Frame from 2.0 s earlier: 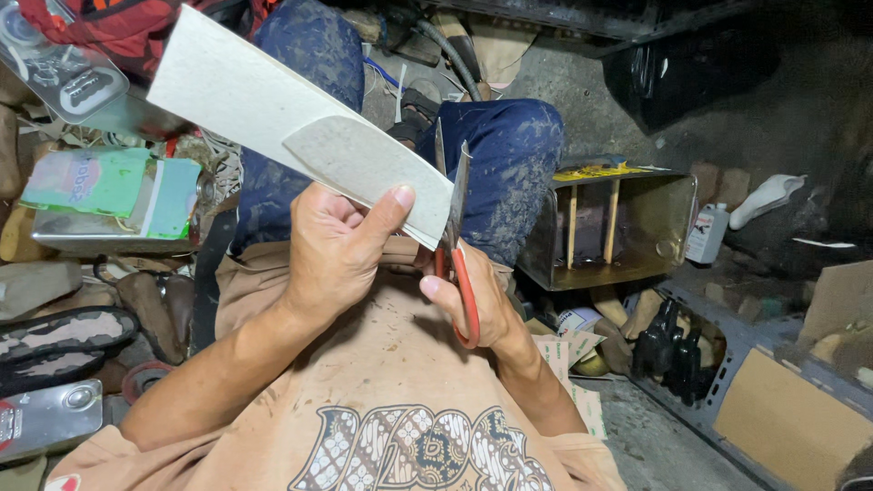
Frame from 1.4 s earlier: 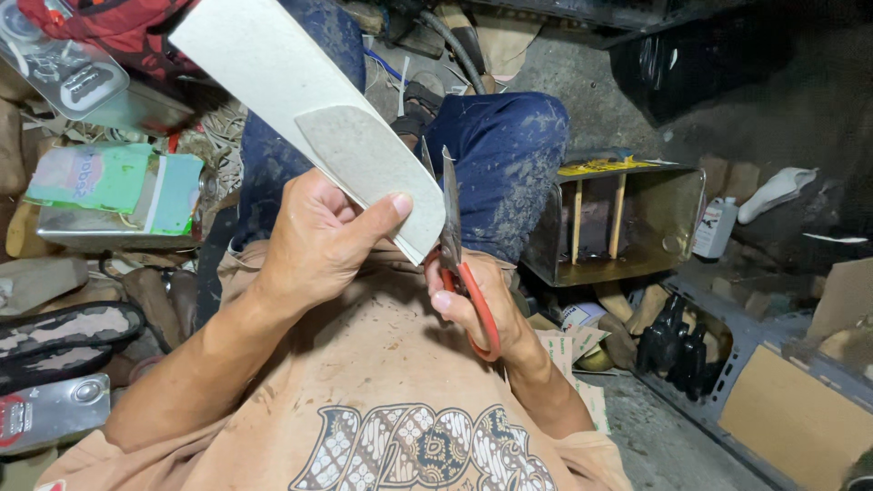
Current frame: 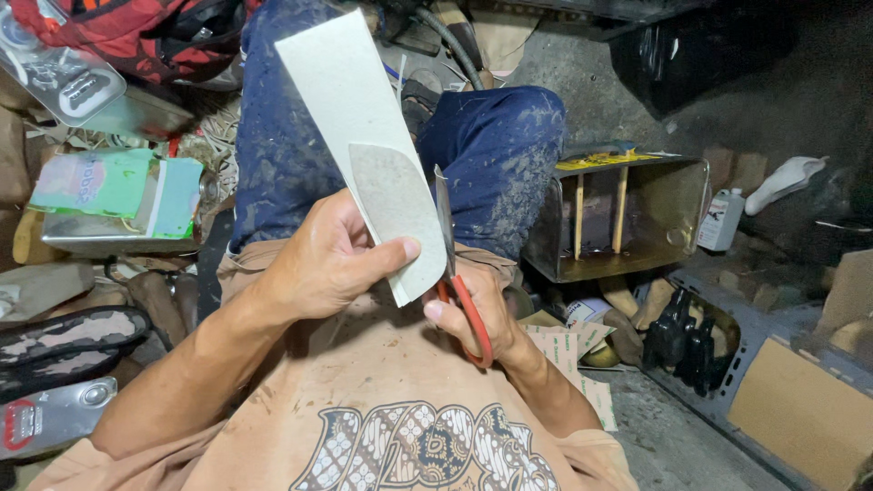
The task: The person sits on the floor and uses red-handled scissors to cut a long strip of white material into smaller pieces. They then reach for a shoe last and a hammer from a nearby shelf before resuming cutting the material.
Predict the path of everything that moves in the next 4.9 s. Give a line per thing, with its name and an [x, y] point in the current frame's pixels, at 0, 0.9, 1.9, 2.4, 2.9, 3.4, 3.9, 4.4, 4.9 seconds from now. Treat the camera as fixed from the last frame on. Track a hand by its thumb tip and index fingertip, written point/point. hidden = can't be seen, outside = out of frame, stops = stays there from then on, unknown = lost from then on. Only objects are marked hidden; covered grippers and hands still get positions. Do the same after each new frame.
red-handled scissors: [452, 270] [454, 269] [453, 261] [451, 258] [444, 257] [428, 262] [400, 245] [373, 242] [502, 226]
long white material strip: [352, 123] [380, 135] [393, 153] [402, 163] [392, 172] [362, 170] [347, 183] [325, 185] [313, 181]
greyish curved pattern template: [396, 211] [406, 224] [410, 243] [409, 255] [394, 266] [364, 282] [350, 281] [328, 283] [391, 227]
left hand: [416, 256]/[423, 231] [423, 271]/[427, 239] [415, 284]/[432, 253] [411, 296]/[435, 267] [392, 302]/[416, 277] [363, 313]/[378, 296] [349, 310]/[360, 294] [329, 313]/[356, 287] [390, 236]/[389, 226]
right hand: [428, 310]/[443, 317] [429, 309]/[453, 318] [424, 300]/[455, 310] [427, 301]/[444, 301] [429, 306]/[441, 303] [422, 310]/[445, 308] [403, 292]/[427, 288] [383, 290]/[406, 286] [449, 268]/[459, 279]

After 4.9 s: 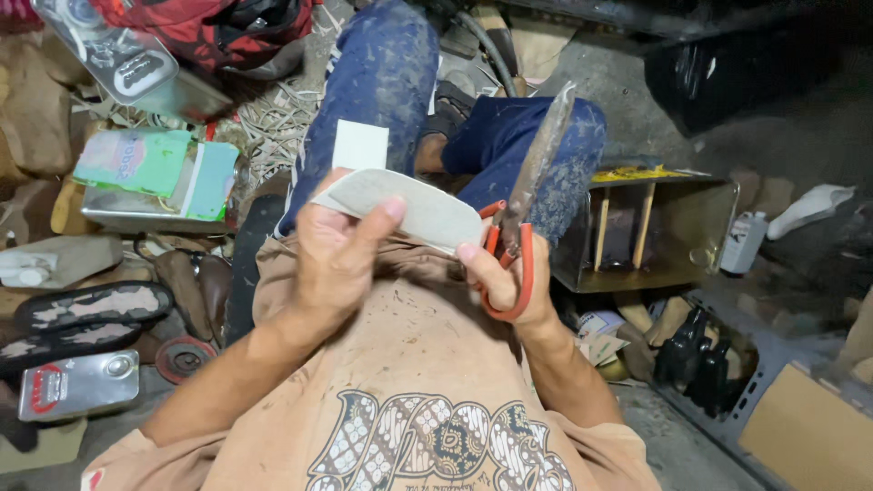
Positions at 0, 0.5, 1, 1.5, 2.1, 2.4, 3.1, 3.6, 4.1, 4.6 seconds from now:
red-handled scissors: [516, 215] [537, 200] [483, 249] [464, 256] [465, 259] [468, 257] [469, 261] [469, 259] [474, 257] [477, 249]
greyish curved pattern template: [406, 209] [456, 278] [381, 135] [395, 133] [401, 140] [413, 158] [415, 173] [426, 203] [437, 224] [442, 239]
white curved cut piece: [396, 218] [462, 289] [399, 118] [411, 108] [415, 105] [427, 117] [433, 139] [441, 159] hidden hidden
left hand: [405, 216]/[404, 207] [457, 311]/[455, 305] [421, 185]/[406, 174] [428, 181]/[418, 152] [433, 190]/[424, 168] [440, 204]/[435, 184] [436, 217]/[429, 200] [447, 245]/[444, 224] [453, 265]/[455, 246] [459, 278]/[463, 255]
right hand: [460, 254]/[469, 266] [486, 236]/[487, 234] [465, 295]/[448, 270] [448, 306]/[436, 284] [446, 303]/[457, 307] [448, 303]/[459, 311] [453, 302]/[460, 307] [449, 299]/[450, 292] [451, 294]/[462, 298] [447, 283]/[475, 295]

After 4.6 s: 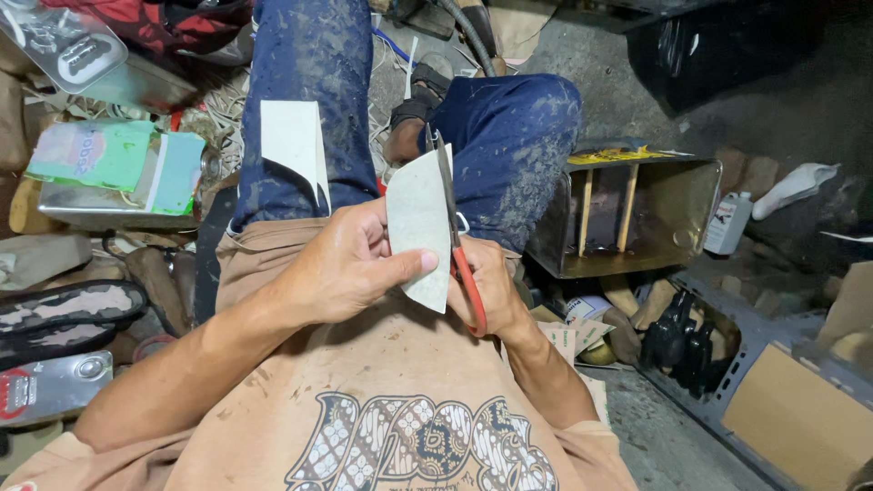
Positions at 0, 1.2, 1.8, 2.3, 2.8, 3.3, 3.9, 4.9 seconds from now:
red-handled scissors: [456, 239] [515, 163] outside [481, 252] [486, 250] stops
long white material strip: [293, 139] [293, 139] [308, 132] [270, 96] [336, 130] [395, 190] [415, 89] outside
greyish curved pattern template: [419, 229] [454, 160] outside hidden hidden hidden hidden outside
left hand: [437, 270]/[441, 245] outside [345, 166]/[292, 125] [275, 114]/[265, 83] [301, 125]/[339, 95] [386, 224]/[403, 191] [399, 166]/[410, 150] outside
right hand: [425, 275]/[454, 287] [478, 193]/[476, 202] outside [488, 290]/[501, 261] [437, 220]/[451, 165] [408, 183]/[408, 175] [425, 153]/[423, 143] [543, 94]/[534, 92]

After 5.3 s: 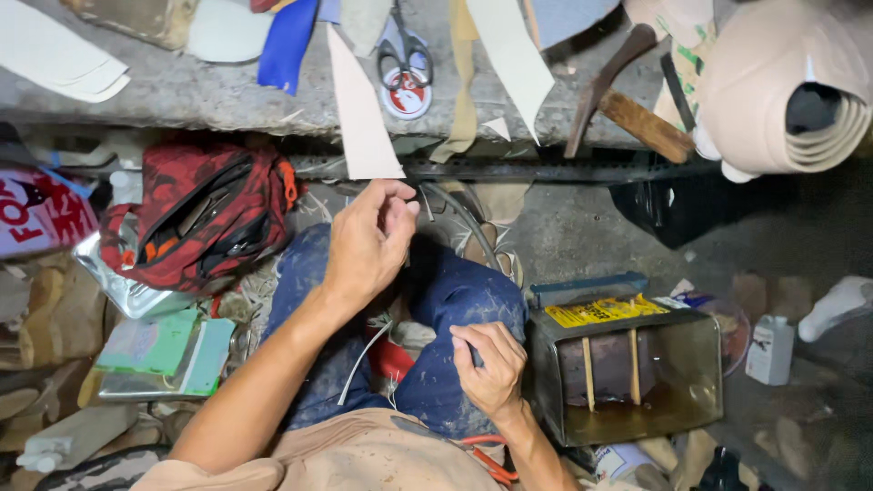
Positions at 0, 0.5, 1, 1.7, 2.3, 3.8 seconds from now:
thin white offcut: [359, 360] [359, 360] [359, 360] [359, 360] [321, 361] hidden
left hand: [413, 215]/[418, 207] [352, 222]/[355, 208] [225, 188]/[225, 169] [269, 238]/[266, 223] [281, 396]/[291, 369] [401, 372]/[406, 333]
right hand: [462, 342]/[455, 338] [440, 333]/[436, 327] [485, 339]/[484, 333] [497, 368]/[496, 358] [503, 384]/[499, 374] [651, 264]/[667, 250]

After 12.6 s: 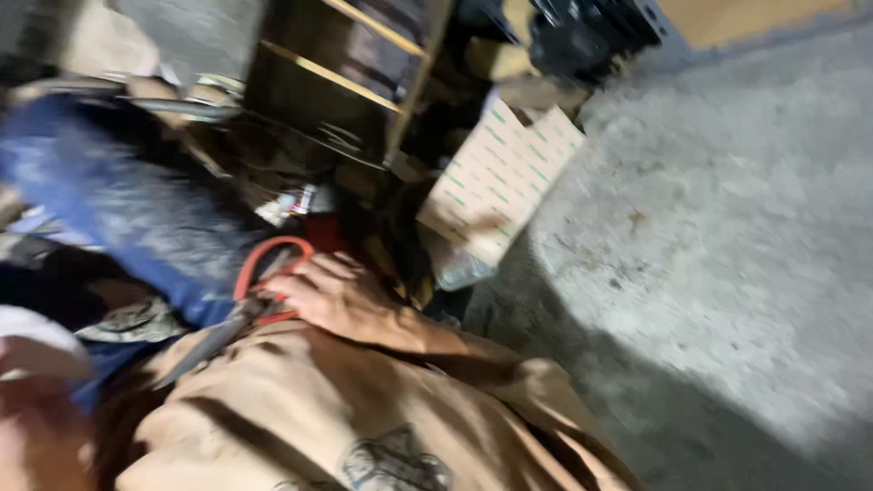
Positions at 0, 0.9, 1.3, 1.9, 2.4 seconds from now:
red-handled scissors: [248, 311] [171, 212] [73, 286] outside outside
white half-moon piece: [41, 344] [16, 364] outside outside outside
left hand: [6, 365]/[44, 373] [41, 374]/[65, 359] [16, 425]/[54, 432] outside outside
right hand: [291, 305]/[271, 295] [209, 264]/[210, 249] [117, 321]/[136, 298] outside [27, 413]/[15, 395]

